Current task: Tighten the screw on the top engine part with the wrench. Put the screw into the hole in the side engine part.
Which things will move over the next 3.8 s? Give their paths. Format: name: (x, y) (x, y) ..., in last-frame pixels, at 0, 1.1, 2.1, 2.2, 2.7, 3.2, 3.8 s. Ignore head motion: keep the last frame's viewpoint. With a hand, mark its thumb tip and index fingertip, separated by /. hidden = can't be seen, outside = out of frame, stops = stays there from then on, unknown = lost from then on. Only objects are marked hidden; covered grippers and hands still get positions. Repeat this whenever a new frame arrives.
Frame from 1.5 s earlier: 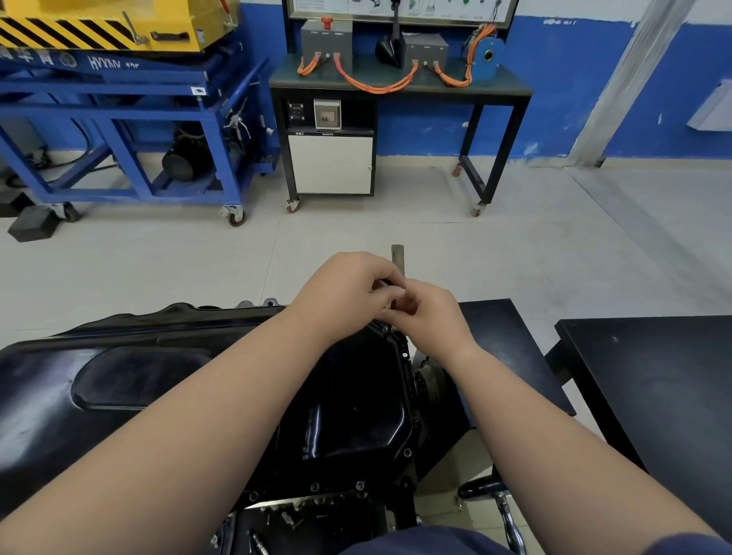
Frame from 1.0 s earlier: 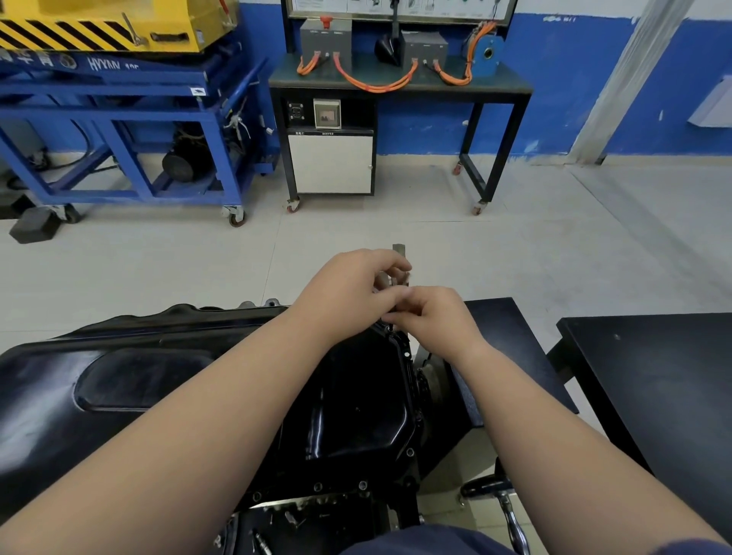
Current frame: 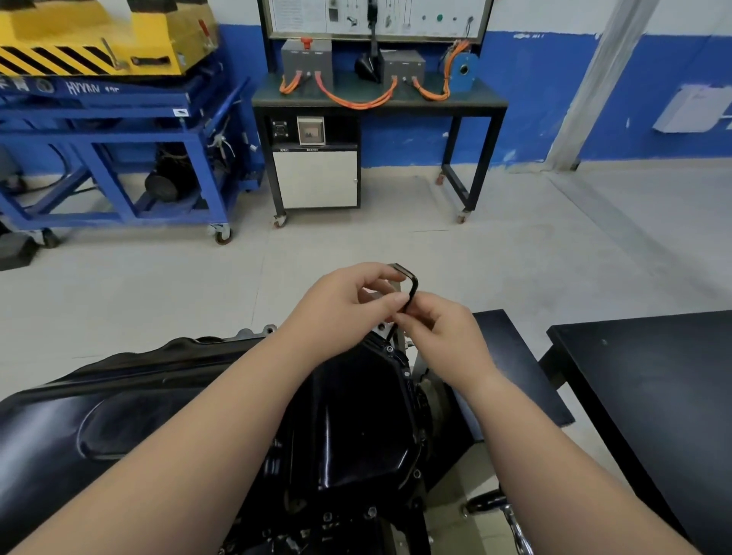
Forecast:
black L-shaped hex key: (408, 298) (465, 522) (445, 496) (444, 491) (439, 467) (440, 463) (439, 457)
left hand: (406, 295)/(414, 280) outside/(452, 522) (404, 469)/(410, 463) (408, 478)/(407, 477) (413, 481)/(413, 474) (447, 487)/(440, 472) (447, 466)/(456, 452)
right hand: (392, 313)/(383, 314) (444, 510)/(439, 531) (453, 475)/(437, 500) (451, 471)/(435, 496) (443, 450)/(428, 468) (425, 459)/(440, 484) (422, 467)/(410, 468)

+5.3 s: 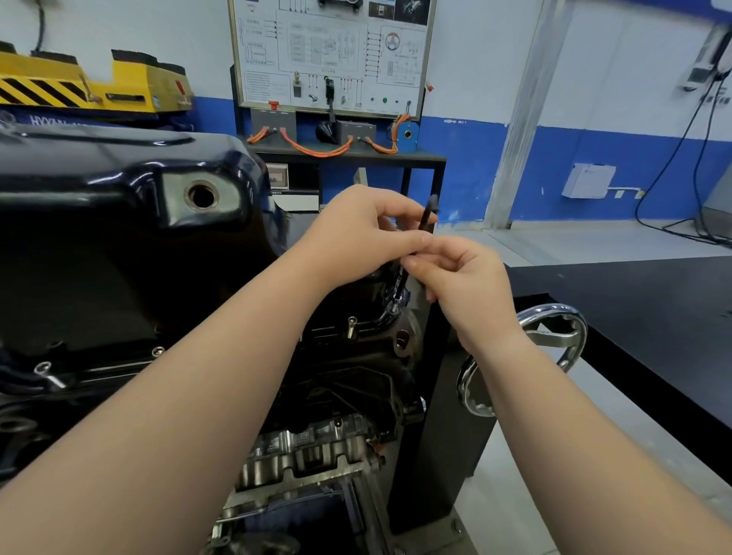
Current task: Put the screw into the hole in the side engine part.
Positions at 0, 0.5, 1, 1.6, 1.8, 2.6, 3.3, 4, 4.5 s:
left hand: (432, 235)/(442, 223) (421, 231)/(426, 229) (421, 229)/(425, 233) (420, 234)/(416, 236) (420, 236)/(432, 228) (418, 239)/(424, 239) (422, 235)/(425, 241) (418, 232)/(417, 237) (429, 240)/(411, 246)
right hand: (401, 255)/(400, 241) (411, 255)/(400, 231) (405, 255)/(395, 234) (401, 257)/(394, 241) (408, 255)/(402, 236) (413, 254)/(404, 236) (404, 255)/(395, 238) (406, 256)/(396, 238) (393, 257)/(399, 256)

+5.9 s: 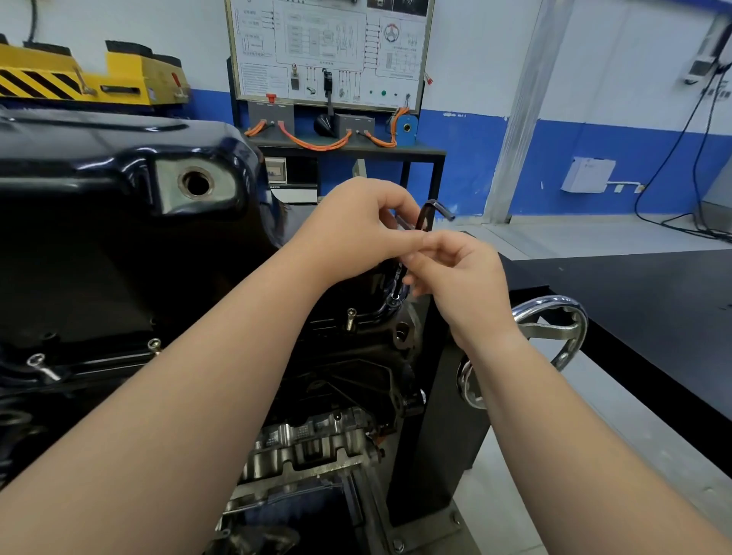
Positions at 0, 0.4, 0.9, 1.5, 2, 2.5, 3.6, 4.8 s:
black L-shaped hex key: (419, 224) (412, 224) (410, 208) (351, 233) (344, 254) (347, 255) (355, 223) (360, 227)
left hand: (432, 234)/(426, 229) (423, 236)/(407, 240) (417, 222)/(426, 214) (369, 209)/(373, 216) (355, 227)/(366, 236) (357, 228)/(369, 237) (377, 228)/(355, 230) (374, 242)/(368, 244)
right hand: (400, 249)/(397, 246) (393, 248)/(399, 254) (398, 236)/(390, 225) (424, 280)/(396, 256) (424, 271)/(389, 263) (403, 274)/(379, 276) (336, 270)/(350, 277) (345, 285)/(340, 290)

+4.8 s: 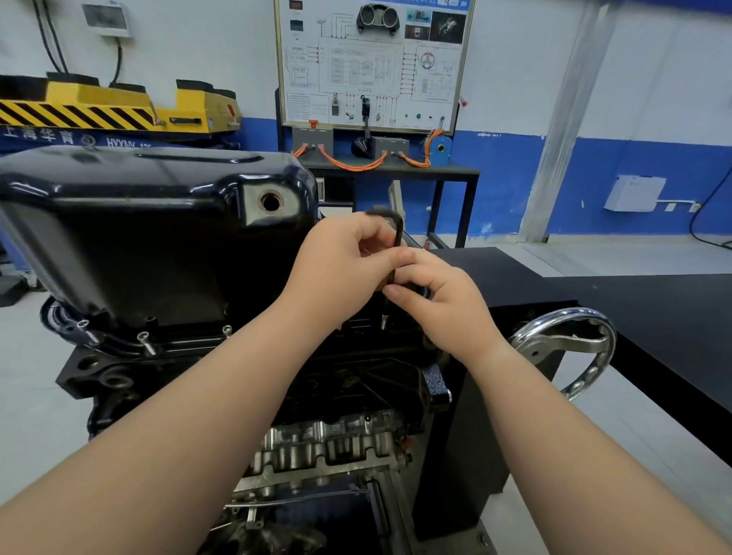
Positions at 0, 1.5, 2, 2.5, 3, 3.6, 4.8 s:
black L-shaped hex key: (398, 238) (401, 253) (402, 250) (398, 247) (397, 259) (393, 252) (399, 256)
left hand: (409, 251)/(404, 252) (410, 262)/(401, 262) (408, 257)/(423, 257) (395, 254)/(413, 250) (414, 271)/(402, 270) (405, 260)/(411, 250) (399, 268)/(406, 275)
right hand: (383, 289)/(379, 292) (376, 290)/(373, 276) (381, 287)/(380, 290) (387, 289)/(376, 285) (370, 292)/(381, 289) (382, 290)/(382, 289) (387, 293)/(371, 281)

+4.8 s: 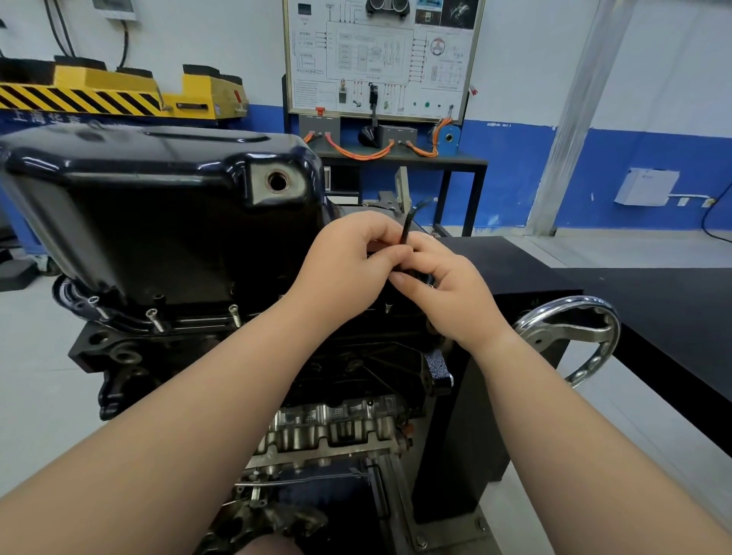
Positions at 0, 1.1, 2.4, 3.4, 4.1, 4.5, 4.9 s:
black L-shaped hex key: (404, 238) (398, 247) (400, 248) (402, 231) (421, 222) (422, 223) (404, 219)
left hand: (403, 250)/(410, 257) (408, 261)/(402, 261) (409, 261)/(395, 263) (403, 238)/(419, 206) (407, 222)/(446, 217) (410, 222)/(449, 223) (400, 228)/(419, 222)
right hand: (391, 275)/(376, 263) (376, 276)/(382, 267) (377, 274)/(391, 275) (385, 274)/(392, 284) (385, 274)/(386, 268) (386, 274)/(381, 264) (381, 267)/(367, 261)

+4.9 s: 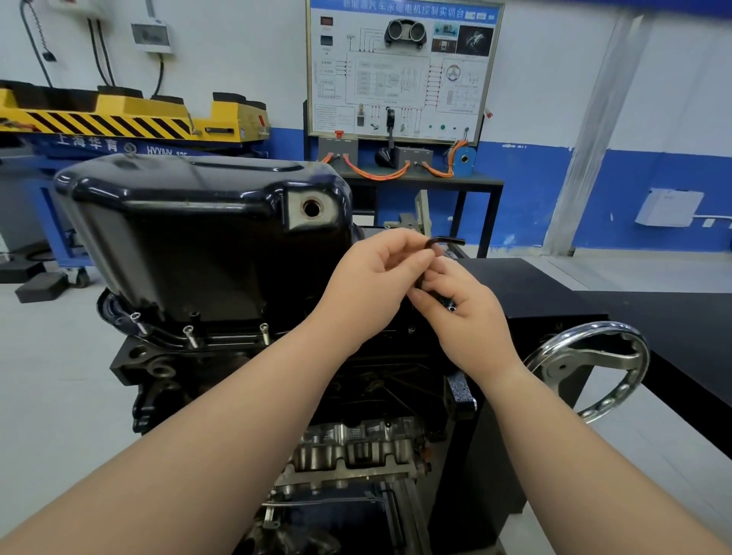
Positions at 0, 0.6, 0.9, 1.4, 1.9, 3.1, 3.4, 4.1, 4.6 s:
black L-shaped hex key: (431, 244) (376, 266) (379, 264) (380, 264) (379, 264) (386, 238) (385, 239) (381, 243) (379, 244)
left hand: (427, 252)/(446, 248) (377, 242)/(390, 234) (375, 239)/(389, 228) (375, 242)/(387, 233) (376, 250)/(388, 239) (393, 238)/(393, 248) (393, 239)/(391, 246) (382, 247)/(389, 241) (381, 244)/(383, 255)
right hand: (406, 289)/(394, 283) (370, 283)/(362, 269) (371, 279)/(365, 267) (372, 280)/(366, 270) (370, 280)/(365, 272) (371, 279)/(365, 276) (371, 281)/(367, 283) (370, 283)/(366, 284) (360, 285)/(359, 282)

